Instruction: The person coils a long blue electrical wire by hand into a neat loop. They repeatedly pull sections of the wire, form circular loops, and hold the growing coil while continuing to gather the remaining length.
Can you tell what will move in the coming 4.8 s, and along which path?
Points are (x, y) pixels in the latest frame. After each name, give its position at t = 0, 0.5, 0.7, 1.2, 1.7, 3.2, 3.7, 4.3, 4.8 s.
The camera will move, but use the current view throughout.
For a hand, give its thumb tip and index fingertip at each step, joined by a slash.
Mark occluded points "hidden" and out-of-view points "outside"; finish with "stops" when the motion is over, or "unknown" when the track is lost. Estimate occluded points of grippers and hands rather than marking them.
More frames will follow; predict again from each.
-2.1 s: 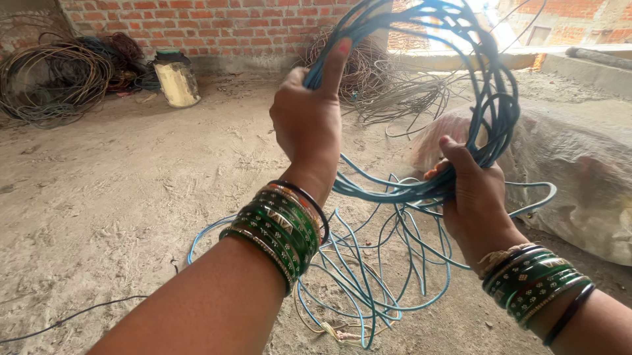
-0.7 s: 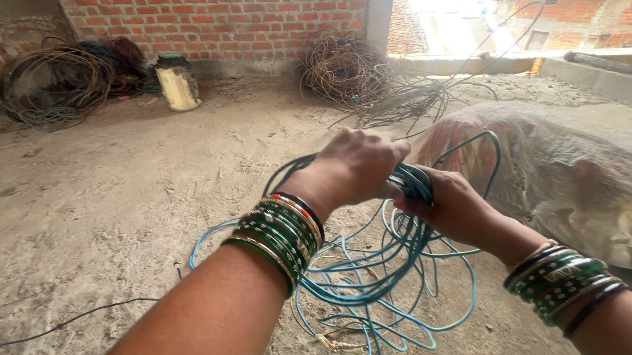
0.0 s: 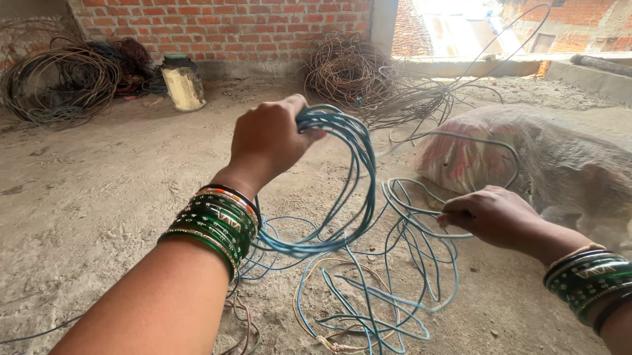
long blue electrical wire coil: (316, 182) (298, 143) (346, 152) (357, 154) (394, 110) (403, 181) (357, 211) (369, 168) (393, 160)
left hand: (326, 131)/(304, 128) (292, 87)/(275, 83) (367, 108)/(347, 92) (374, 106)/(354, 91) (398, 59)/(364, 42) (400, 137)/(382, 80) (387, 144)/(383, 149) (367, 117)/(350, 117) (374, 104)/(354, 107)
right hand: (442, 220)/(443, 220) (410, 226)/(406, 201) (446, 149)/(453, 117) (470, 154)/(456, 180) (471, 148)/(447, 125) (456, 161)/(461, 164) (399, 178)/(416, 161) (460, 159)/(455, 153) (514, 147)/(470, 140)

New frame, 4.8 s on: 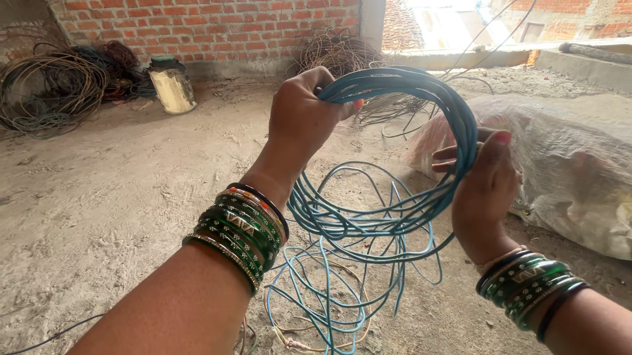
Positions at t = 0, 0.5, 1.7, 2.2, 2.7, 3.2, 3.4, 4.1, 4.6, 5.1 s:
long blue electrical wire coil: (383, 156) (374, 138) (369, 214) (347, 198) (351, 147) (324, 115) (291, 95) (390, 145) (337, 109) (381, 118)
left hand: (361, 100)/(342, 104) (336, 92)/(323, 86) (392, 154)/(404, 126) (318, 106)/(326, 122) (270, 74)/(272, 92) (231, 68)/(240, 92) (193, 69)/(208, 87) (303, 71)/(301, 99) (237, 87)/(249, 114) (283, 103)/(297, 124)
right hand: (504, 138)/(461, 133) (446, 142)/(431, 142) (405, 169)/(409, 173) (417, 149)/(399, 150) (442, 122)/(400, 159) (422, 165)/(383, 183) (412, 190)/(391, 206) (429, 147)/(392, 165) (466, 119)/(380, 133) (429, 129)/(440, 151)

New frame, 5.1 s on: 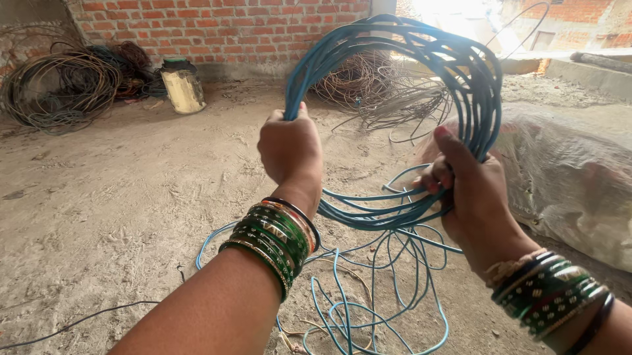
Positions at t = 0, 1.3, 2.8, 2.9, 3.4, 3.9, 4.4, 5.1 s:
long blue electrical wire coil: (393, 123) (359, 207) (346, 162) (338, 156) (356, 150) (383, 118) (394, 138) (374, 137)
left hand: (298, 106)/(310, 127) (392, 145)/(397, 135) (291, 91)/(301, 93) (286, 88)/(284, 91) (311, 56)/(302, 66) (303, 69)/(301, 83) (315, 81)/(321, 78) (297, 62)/(289, 83)
right hand: (441, 135)/(451, 157) (444, 152)/(375, 191) (421, 188)/(421, 189) (414, 190)/(414, 185) (389, 219)/(383, 199) (438, 149)/(435, 151) (422, 201)/(418, 182) (401, 194)/(403, 163)

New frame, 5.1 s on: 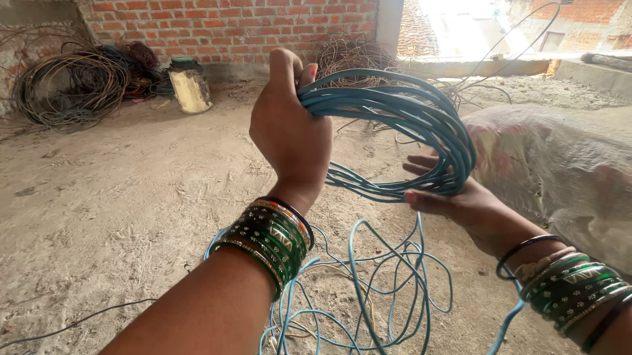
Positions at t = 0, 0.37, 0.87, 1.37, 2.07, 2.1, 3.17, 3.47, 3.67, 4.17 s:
long blue electrical wire coil: (387, 138) (411, 133) (422, 192) (376, 190) (362, 154) (362, 154) (437, 153) (450, 158) (450, 160) (426, 161)
left hand: (311, 61)/(303, 83) (316, 99)/(311, 112) (397, 167)/(411, 104) (389, 135)/(397, 131) (337, 124)/(347, 80) (338, 123)/(347, 80) (431, 118)/(407, 111) (446, 121)/(421, 117) (451, 125)/(435, 115) (418, 106)/(410, 98)
right hand: (413, 196)/(414, 164) (474, 133)/(476, 140) (458, 156)/(464, 161) (416, 181)/(438, 163) (409, 192)/(440, 137) (409, 195)/(438, 135) (485, 174)/(530, 119) (467, 173)/(572, 121) (474, 167)/(556, 119) (481, 140)/(511, 127)

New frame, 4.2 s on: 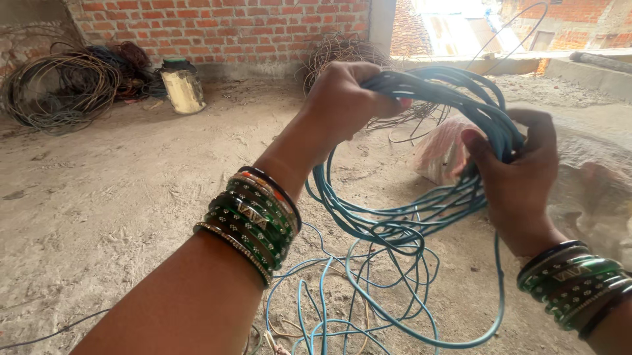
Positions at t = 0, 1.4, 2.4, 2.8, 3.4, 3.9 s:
long blue electrical wire coil: (415, 158) (400, 173) (330, 175) (330, 176) (413, 150) (378, 161)
left hand: (405, 103)/(398, 95) (361, 127)/(335, 94) (322, 103)/(330, 105) (301, 115)/(307, 108) (387, 105)/(382, 80) (337, 118)/(331, 85)
right hand: (468, 136)/(497, 123) (443, 147)/(450, 160) (388, 205)/(434, 170) (446, 143)/(432, 157) (553, 142)/(499, 126) (469, 140)/(436, 150)

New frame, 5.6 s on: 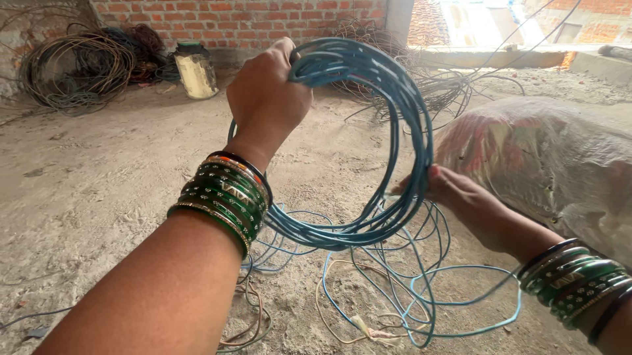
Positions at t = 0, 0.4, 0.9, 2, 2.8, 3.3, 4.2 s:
long blue electrical wire coil: (334, 146) (373, 117) (399, 113) (404, 159) (383, 180) (348, 146) (329, 125)
left hand: (298, 74)/(297, 72) (306, 60)/(308, 55) (315, 81)/(319, 73) (400, 120)/(411, 46) (364, 116)/(373, 95) (324, 76)/(315, 57) (265, 46)/(264, 54)
right hand: (438, 170)/(405, 182) (500, 117)/(447, 158) (508, 112)/(457, 149) (446, 163)/(460, 170) (414, 161)/(434, 164) (433, 189)/(418, 188) (400, 197)/(388, 151)

